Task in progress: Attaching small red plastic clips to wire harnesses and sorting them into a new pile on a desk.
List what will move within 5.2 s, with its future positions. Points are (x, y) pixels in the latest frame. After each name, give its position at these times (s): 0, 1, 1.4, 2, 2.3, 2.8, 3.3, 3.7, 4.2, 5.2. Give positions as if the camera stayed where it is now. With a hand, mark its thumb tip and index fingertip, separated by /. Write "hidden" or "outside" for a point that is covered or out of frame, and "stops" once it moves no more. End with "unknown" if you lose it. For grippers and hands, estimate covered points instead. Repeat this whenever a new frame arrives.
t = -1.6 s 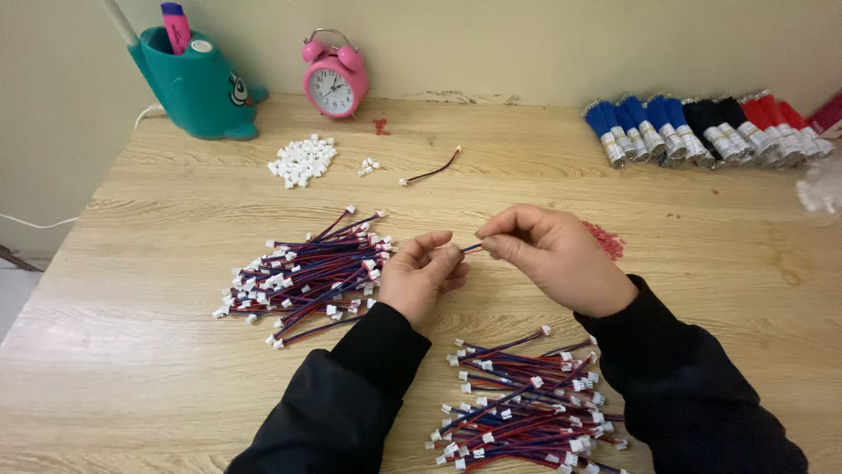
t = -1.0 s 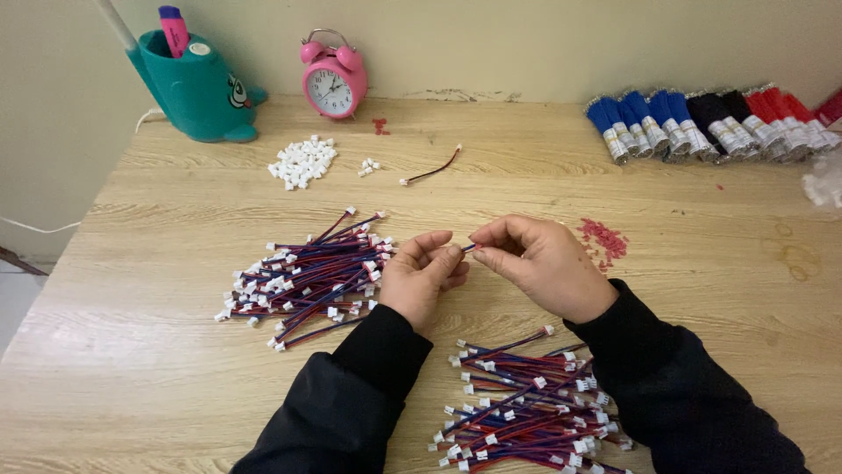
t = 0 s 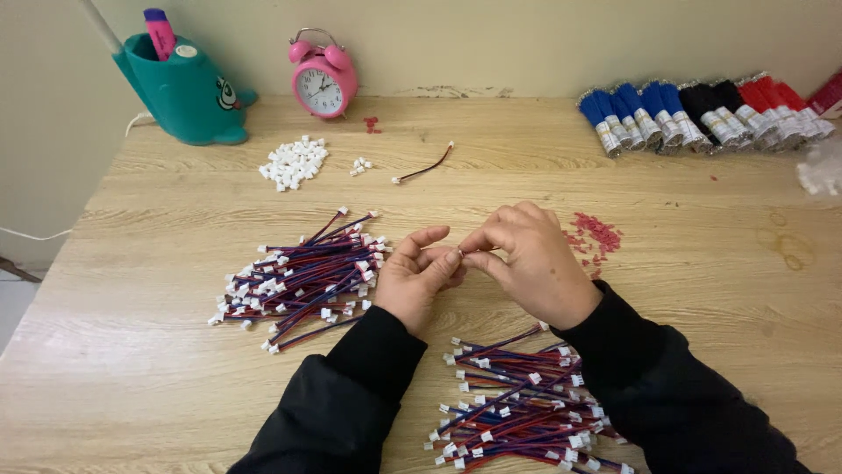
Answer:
red and blue wire harness with white connectors: (497, 248) (505, 233) (488, 233) (472, 238) (471, 241) (499, 241) (473, 253) (469, 251) (465, 249) (495, 246)
left hand: (455, 255)/(444, 232) (449, 249)/(442, 234) (448, 250)/(441, 235) (447, 249)/(441, 236) (448, 249)/(442, 236) (458, 252)/(453, 239) (467, 255)/(467, 245) stops
right hand: (462, 258)/(464, 254) (525, 200)/(525, 195) (487, 237)/(478, 223) (480, 244)/(469, 228) (475, 253)/(466, 235) (474, 258)/(471, 236) (476, 250)/(468, 246) (470, 244)/(467, 243) (466, 244)/(463, 241) (466, 249)/(461, 241)

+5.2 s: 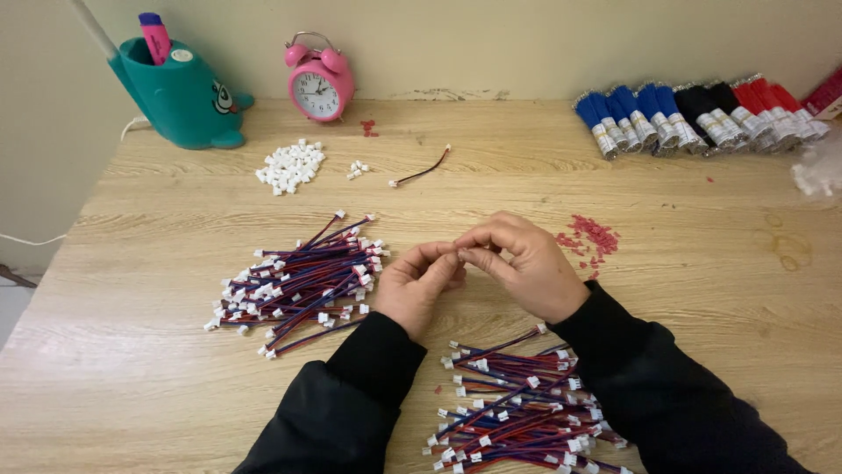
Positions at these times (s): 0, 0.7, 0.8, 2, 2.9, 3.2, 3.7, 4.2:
small red plastic clip: (437, 388) (437, 388) (437, 388) (437, 388) (437, 388) (453, 365) (482, 325) (511, 283)
left hand: (456, 254)/(457, 248) (449, 252)/(455, 255) (451, 255)/(455, 258) (446, 254)/(452, 261) (285, 250)/(268, 229) (370, 289)/(367, 267) (450, 321)/(453, 303) (447, 382)/(434, 346)
right hand: (462, 252)/(457, 244) (463, 255)/(460, 253) (460, 256)/(459, 255) (466, 255)/(460, 253) (451, 388)/(453, 377) (436, 391)/(443, 383) (483, 325)/(483, 319) (519, 286)/(517, 280)

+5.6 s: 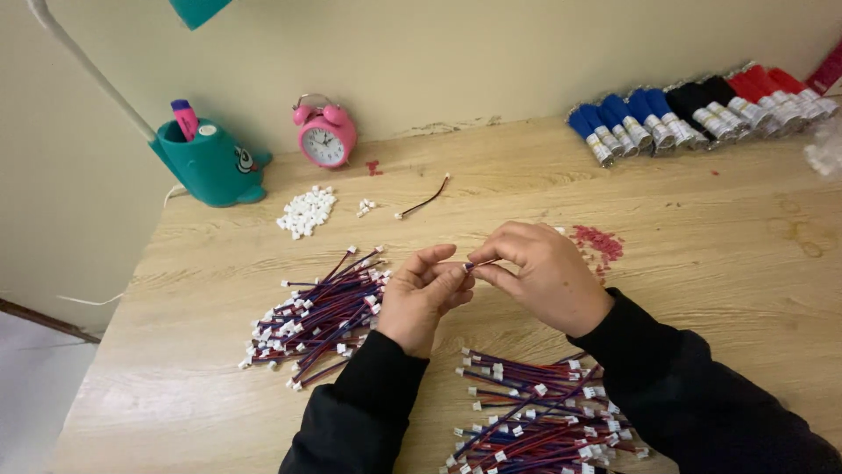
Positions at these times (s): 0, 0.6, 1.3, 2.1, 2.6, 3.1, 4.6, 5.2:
red and blue wire harness with white connectors: (500, 257) (499, 273) (502, 273) (503, 275) (497, 275) (474, 274) (482, 260) (480, 265)

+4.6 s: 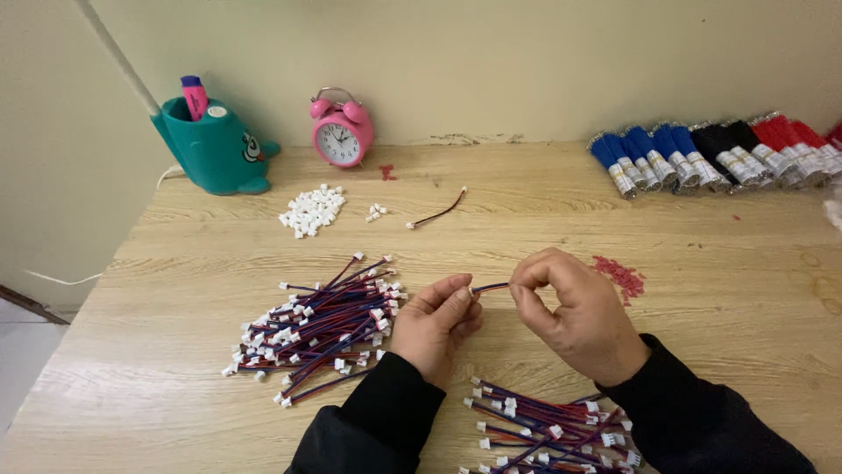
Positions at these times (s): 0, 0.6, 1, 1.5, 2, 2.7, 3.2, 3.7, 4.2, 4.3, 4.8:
red and blue wire harness with white connectors: (507, 284) (502, 290) (492, 295) (509, 293) (512, 300) (521, 305) (523, 310) (332, 304) hidden hidden hidden
red and blue wire harness with white connectors: hidden hidden hidden hidden hidden hidden hidden (494, 471) (497, 466) (499, 465) (541, 376)
left hand: (467, 293)/(467, 280) (470, 296)/(473, 283) (468, 297)/(473, 286) (470, 297)/(466, 279) (477, 301)/(466, 279) (481, 303)/(469, 276) (481, 308)/(474, 279) (285, 314)/(282, 298) (453, 397)/(462, 383) (456, 398)/(464, 383) (474, 367)/(477, 361)
right hand: (512, 290)/(517, 290) (514, 285)/(502, 276) (491, 309)/(485, 293) (496, 297)/(488, 288) (492, 303)/(490, 292) (501, 312)/(495, 306) (501, 317)/(495, 312) (545, 430)/(545, 422) (524, 462)/(530, 445) (525, 457)/(533, 448) (573, 388)/(577, 381)

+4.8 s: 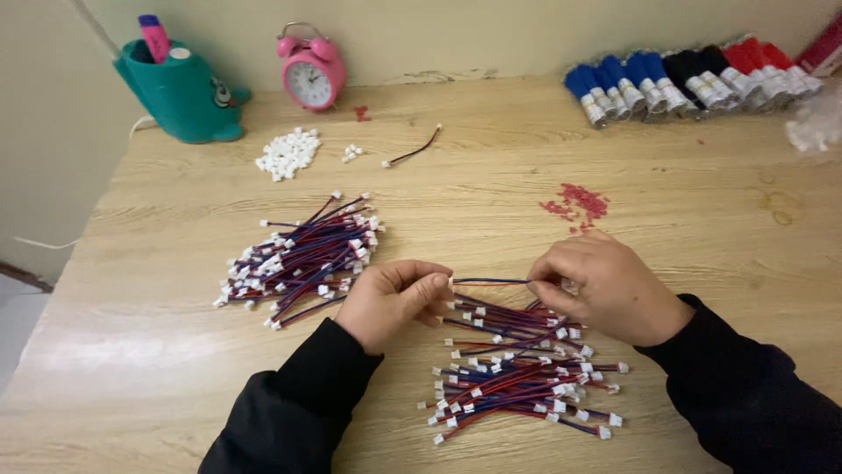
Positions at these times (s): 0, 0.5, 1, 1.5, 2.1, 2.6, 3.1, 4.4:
red and blue wire harness with white connectors: (504, 280) (504, 223) (496, 225) (493, 214) (492, 222) (476, 201) (477, 201) (478, 219)
small red plastic clip: hidden hidden hidden (557, 261) hidden hidden (515, 216) (452, 232)
left hand: (445, 279)/(449, 276) (451, 238)/(457, 233) (438, 236)/(448, 230) (435, 231)/(446, 225) (432, 229)/(442, 224) (422, 222)/(432, 216) (425, 222)/(434, 215) (436, 232)/(441, 224)
right hand: (532, 289)/(536, 283) (600, 226)/(600, 219) (584, 232)/(575, 226) (566, 258)/(564, 254) (548, 246)/(548, 239) (488, 257)/(497, 252) (521, 222)/(516, 222) (462, 247)/(451, 230)

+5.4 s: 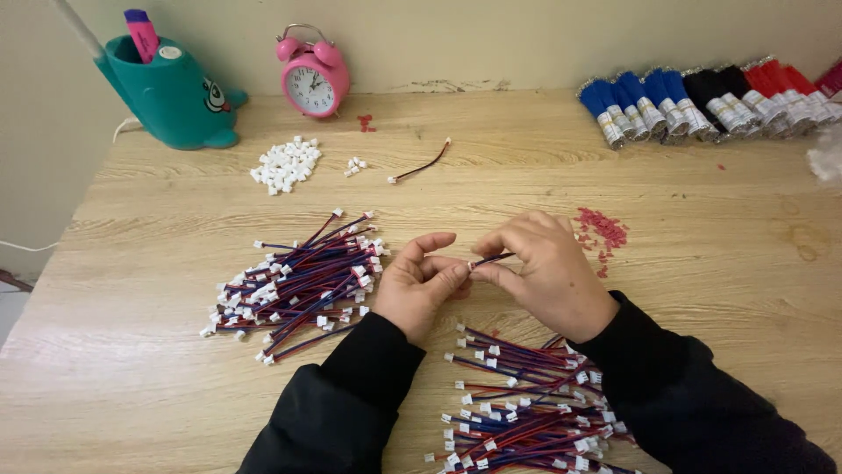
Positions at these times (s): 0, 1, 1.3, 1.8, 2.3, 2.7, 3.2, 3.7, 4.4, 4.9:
red and blue wire harness with white connectors: (507, 255) (513, 272) (415, 244) hidden hidden hidden hidden hidden hidden hidden
red and blue wire harness with white connectors: hidden hidden (507, 354) (507, 354) (511, 353) (499, 307) (505, 261) (505, 274) (508, 280) (519, 289)
left hand: (464, 268)/(451, 240) (469, 271)/(460, 239) (368, 259)/(364, 234) (422, 320)/(434, 299) (463, 341)/(460, 332) (447, 295)/(446, 286) (463, 265)/(463, 255) (466, 276)/(457, 248) (466, 278)/(455, 247) (477, 288)/(471, 253)
right hand: (473, 272)/(477, 253) (484, 279)/(478, 275) (481, 305)/(475, 300) (494, 340)/(501, 337) (499, 319)/(504, 314) (528, 288)/(516, 278) (505, 276)/(502, 251) (479, 276)/(479, 272) (472, 279)/(472, 279) (489, 294)/(482, 285)

